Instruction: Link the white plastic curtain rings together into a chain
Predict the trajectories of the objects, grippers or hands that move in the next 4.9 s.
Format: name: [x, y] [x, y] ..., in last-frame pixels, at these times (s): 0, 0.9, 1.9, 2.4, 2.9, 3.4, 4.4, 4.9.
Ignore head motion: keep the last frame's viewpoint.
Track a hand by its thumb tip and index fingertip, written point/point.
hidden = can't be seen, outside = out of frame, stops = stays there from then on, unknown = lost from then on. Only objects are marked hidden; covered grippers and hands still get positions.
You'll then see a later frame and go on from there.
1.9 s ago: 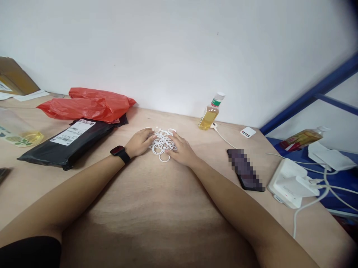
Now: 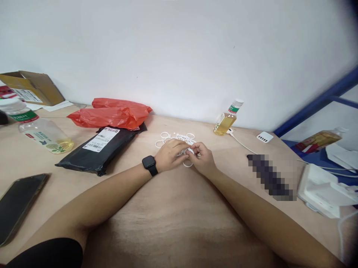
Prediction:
white plastic curtain ring: [189, 159] [189, 161] [228, 169] stops
white plastic curtain ring: hidden hidden [187, 162] [180, 151] [190, 160] [191, 161] hidden hidden
white plastic curtain ring: hidden hidden [199, 150] [199, 150] [199, 150] [199, 150] [194, 158] [191, 162]
left hand: [189, 155]/[191, 147] [189, 161]/[190, 152] [189, 170]/[194, 160] [183, 156]/[181, 150] [189, 158]/[189, 156] [190, 160]/[190, 160] stops
right hand: [187, 150]/[191, 149] [191, 159]/[190, 157] [214, 156]/[214, 159] [195, 160]/[193, 158] [192, 159]/[188, 155] [193, 160]/[190, 161] [198, 154]/[194, 154] [192, 159]/[191, 158]

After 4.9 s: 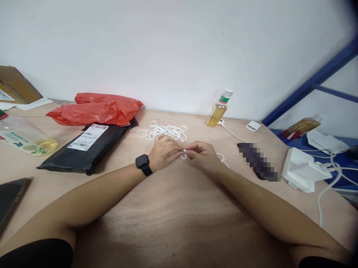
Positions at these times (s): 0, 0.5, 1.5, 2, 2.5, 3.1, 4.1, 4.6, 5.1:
white plastic curtain ring: hidden hidden [184, 151] [183, 154] [196, 149] hidden hidden hidden hidden
white plastic curtain ring: hidden hidden hidden hidden hidden [173, 144] [180, 144] [180, 149] [182, 153]
left hand: [184, 152]/[183, 151] [181, 147]/[181, 147] [184, 150]/[183, 149] [182, 152]/[184, 151] [179, 145]/[178, 141] [175, 147]/[175, 147] [178, 146]/[181, 139] [180, 146]/[184, 145] [183, 150]/[183, 150]
right hand: [185, 151]/[184, 150] [191, 148]/[189, 149] [184, 149]/[184, 150] [185, 152]/[185, 153] [191, 149]/[188, 148] [186, 157]/[191, 159] [183, 146]/[184, 149] [182, 148]/[181, 144] [184, 149]/[183, 150]

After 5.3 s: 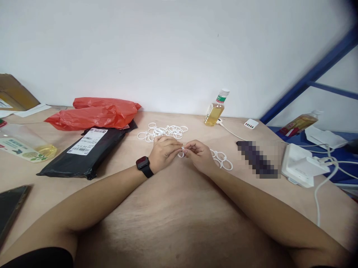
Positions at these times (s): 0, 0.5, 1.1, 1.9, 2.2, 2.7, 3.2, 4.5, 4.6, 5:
white plastic curtain ring: [181, 153] [184, 151] [185, 145] [184, 147] [183, 146] [184, 153] [190, 147] hidden hidden hidden
right hand: [183, 150]/[184, 148] [184, 149]/[185, 148] [186, 142]/[183, 140] [188, 142]/[184, 140] [185, 147]/[184, 144] [183, 150]/[182, 149] [185, 147]/[183, 145] [183, 151]/[182, 150] [183, 151]/[183, 150] [185, 148]/[185, 148]

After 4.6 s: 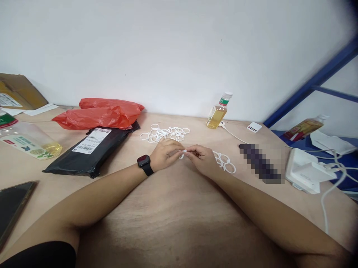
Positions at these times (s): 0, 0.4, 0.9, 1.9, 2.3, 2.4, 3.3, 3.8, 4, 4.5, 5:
white plastic curtain ring: hidden hidden [173, 144] [184, 155] [187, 150] [199, 151] hidden hidden hidden hidden hidden
white plastic curtain ring: hidden hidden hidden hidden hidden hidden [176, 145] [185, 151] [184, 154] [183, 157] hidden
left hand: [184, 152]/[185, 150] [183, 150]/[184, 148] [173, 147]/[173, 147] [184, 153]/[185, 152] [184, 151]/[185, 148] [180, 148]/[181, 141] [175, 148]/[176, 149] [180, 149]/[182, 141] [182, 151]/[184, 149] [184, 151]/[182, 153] [168, 140]/[165, 136]
right hand: [185, 152]/[184, 152] [187, 150]/[186, 150] [188, 152]/[194, 154] [187, 152]/[184, 151] [189, 150]/[185, 146] [194, 149]/[190, 148] [186, 152]/[185, 146] [188, 150]/[185, 147] [188, 151]/[184, 150] [185, 153]/[184, 156] [197, 153]/[195, 151]

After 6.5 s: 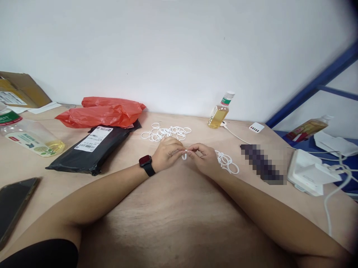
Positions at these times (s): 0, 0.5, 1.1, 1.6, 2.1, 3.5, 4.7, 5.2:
white plastic curtain ring: [185, 155] [197, 153] hidden hidden hidden hidden hidden hidden
left hand: [186, 151]/[186, 152] [181, 149]/[177, 140] [182, 147]/[182, 140] [183, 147]/[183, 146] [181, 144]/[181, 144] [177, 140]/[179, 141] stops
right hand: [187, 150]/[187, 151] [191, 149]/[195, 152] [182, 143]/[181, 145] [182, 146]/[182, 145] [191, 152]/[191, 154] [188, 151]/[188, 151] [179, 141]/[179, 140] [180, 142]/[181, 143]

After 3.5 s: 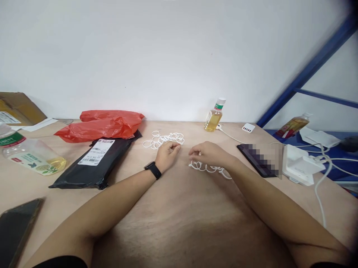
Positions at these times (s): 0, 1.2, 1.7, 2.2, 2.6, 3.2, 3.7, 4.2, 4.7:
white plastic curtain ring: hidden [180, 148] [180, 150] [185, 158] stops
left hand: [179, 146]/[180, 147] [180, 147]/[180, 147] [182, 147]/[180, 149] [179, 148]/[182, 146] [177, 145]/[177, 143] [175, 144]/[175, 143] [174, 145]/[175, 143] [176, 148]/[177, 144] [169, 145]/[168, 141]
right hand: [190, 156]/[190, 155] [180, 147]/[180, 146] [182, 148]/[183, 149] [182, 143]/[176, 140] [180, 144]/[175, 140] [180, 144]/[176, 144] [180, 145]/[174, 141] [180, 145]/[175, 143] [183, 143]/[180, 144]

